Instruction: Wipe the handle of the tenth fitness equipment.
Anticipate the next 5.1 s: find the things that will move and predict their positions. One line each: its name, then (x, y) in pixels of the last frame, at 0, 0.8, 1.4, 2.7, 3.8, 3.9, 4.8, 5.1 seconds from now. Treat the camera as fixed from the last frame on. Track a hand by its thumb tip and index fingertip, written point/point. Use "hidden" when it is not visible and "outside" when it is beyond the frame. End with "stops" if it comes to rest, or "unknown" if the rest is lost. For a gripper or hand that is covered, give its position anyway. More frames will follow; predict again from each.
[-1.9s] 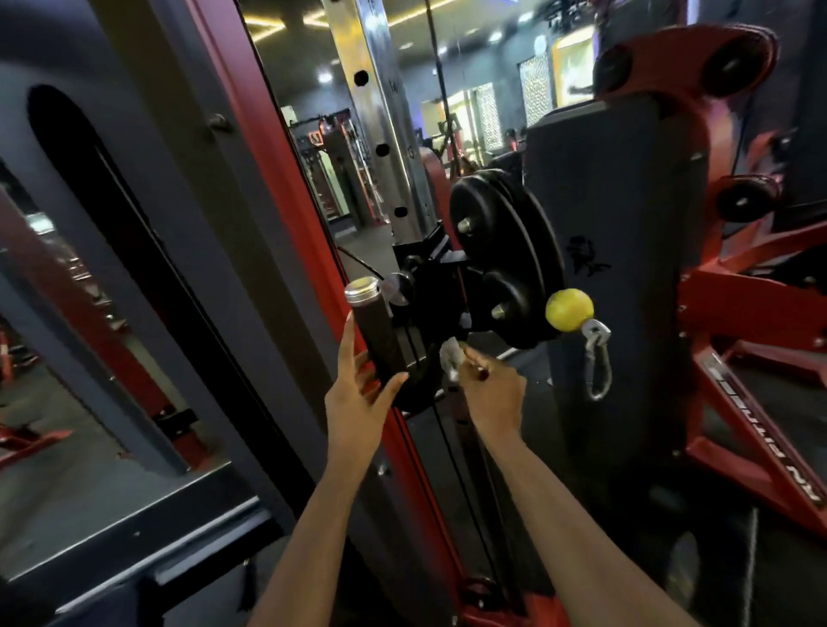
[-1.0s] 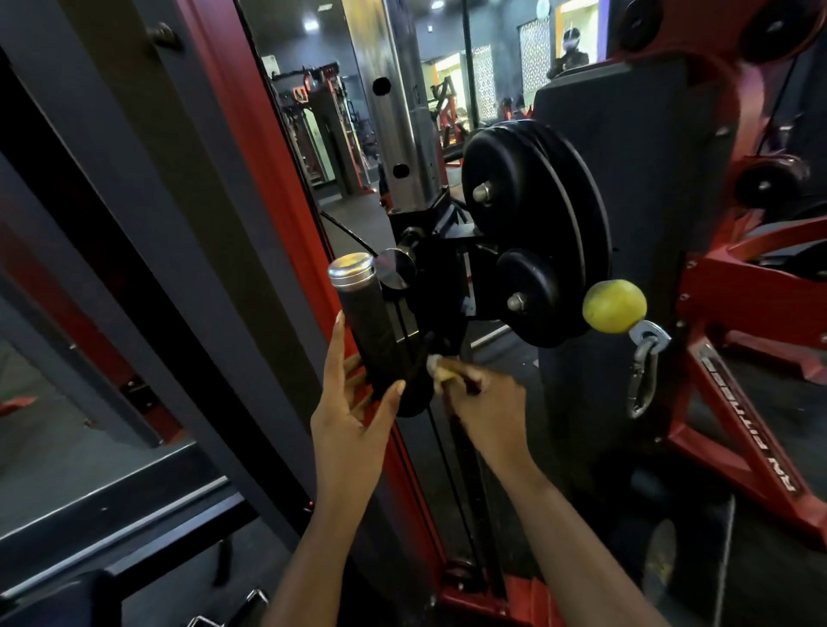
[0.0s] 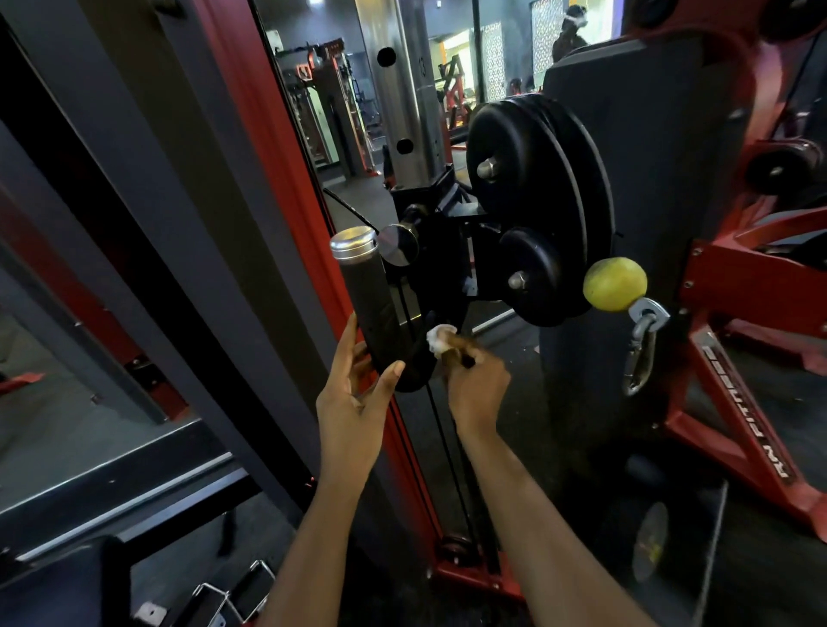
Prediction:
white wet wipe: (439, 339) (424, 360) (428, 373) (387, 376) (404, 308) (410, 331) (427, 336) (426, 333)
left hand: (404, 364)/(357, 310) (401, 365)/(356, 314) (403, 364)/(355, 313) (334, 370)/(354, 338) (390, 355)/(346, 307) (391, 354)/(345, 309) (400, 363)/(340, 317) (401, 362)/(342, 317)
right hand: (447, 351)/(448, 339) (435, 355)/(420, 349) (432, 372)/(419, 350) (406, 410)/(387, 396) (404, 315)/(396, 287) (413, 344)/(403, 318) (440, 344)/(425, 327) (428, 342)/(418, 336)

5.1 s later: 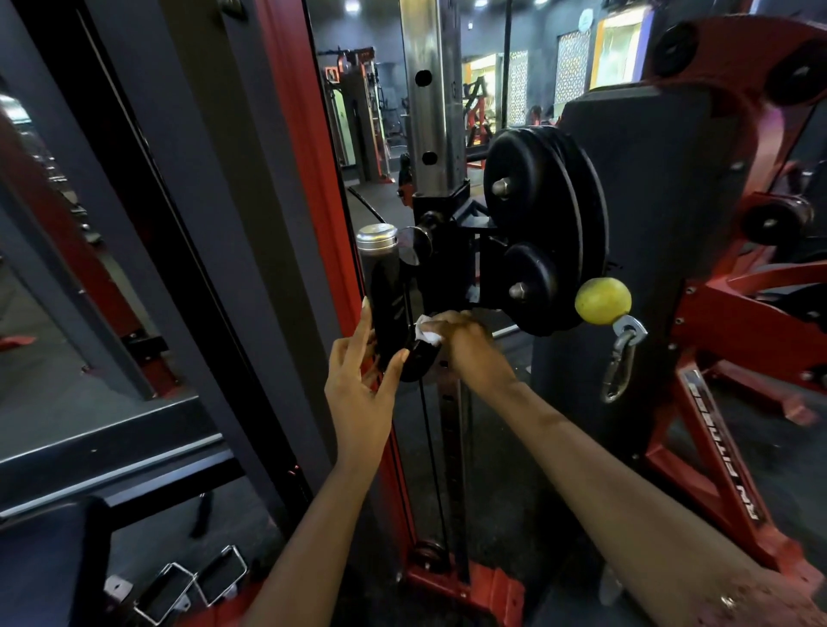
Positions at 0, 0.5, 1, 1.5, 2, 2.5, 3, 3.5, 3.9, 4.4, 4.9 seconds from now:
white wet wipe: (428, 331) (441, 346) (425, 383) (378, 273) (378, 360) (392, 364) (423, 358) (434, 325) (423, 361) (419, 406) outside
left hand: (403, 351)/(356, 303) (403, 352)/(357, 302) (392, 348)/(359, 301) (359, 341)/(372, 308) (342, 350)/(360, 325) (364, 345)/(377, 324) (409, 358)/(380, 329) (409, 358)/(381, 329) (407, 359)/(383, 331) (375, 424)/(365, 399) outside
right hand: (429, 339)/(420, 333) (442, 358)/(439, 346) (421, 391)/(427, 375) (393, 304)/(381, 269) (397, 396)/(384, 379) (409, 395)/(394, 377) (443, 369)/(427, 344) (441, 326)/(433, 317) (429, 380)/(424, 353) (422, 409)/(418, 392) outside

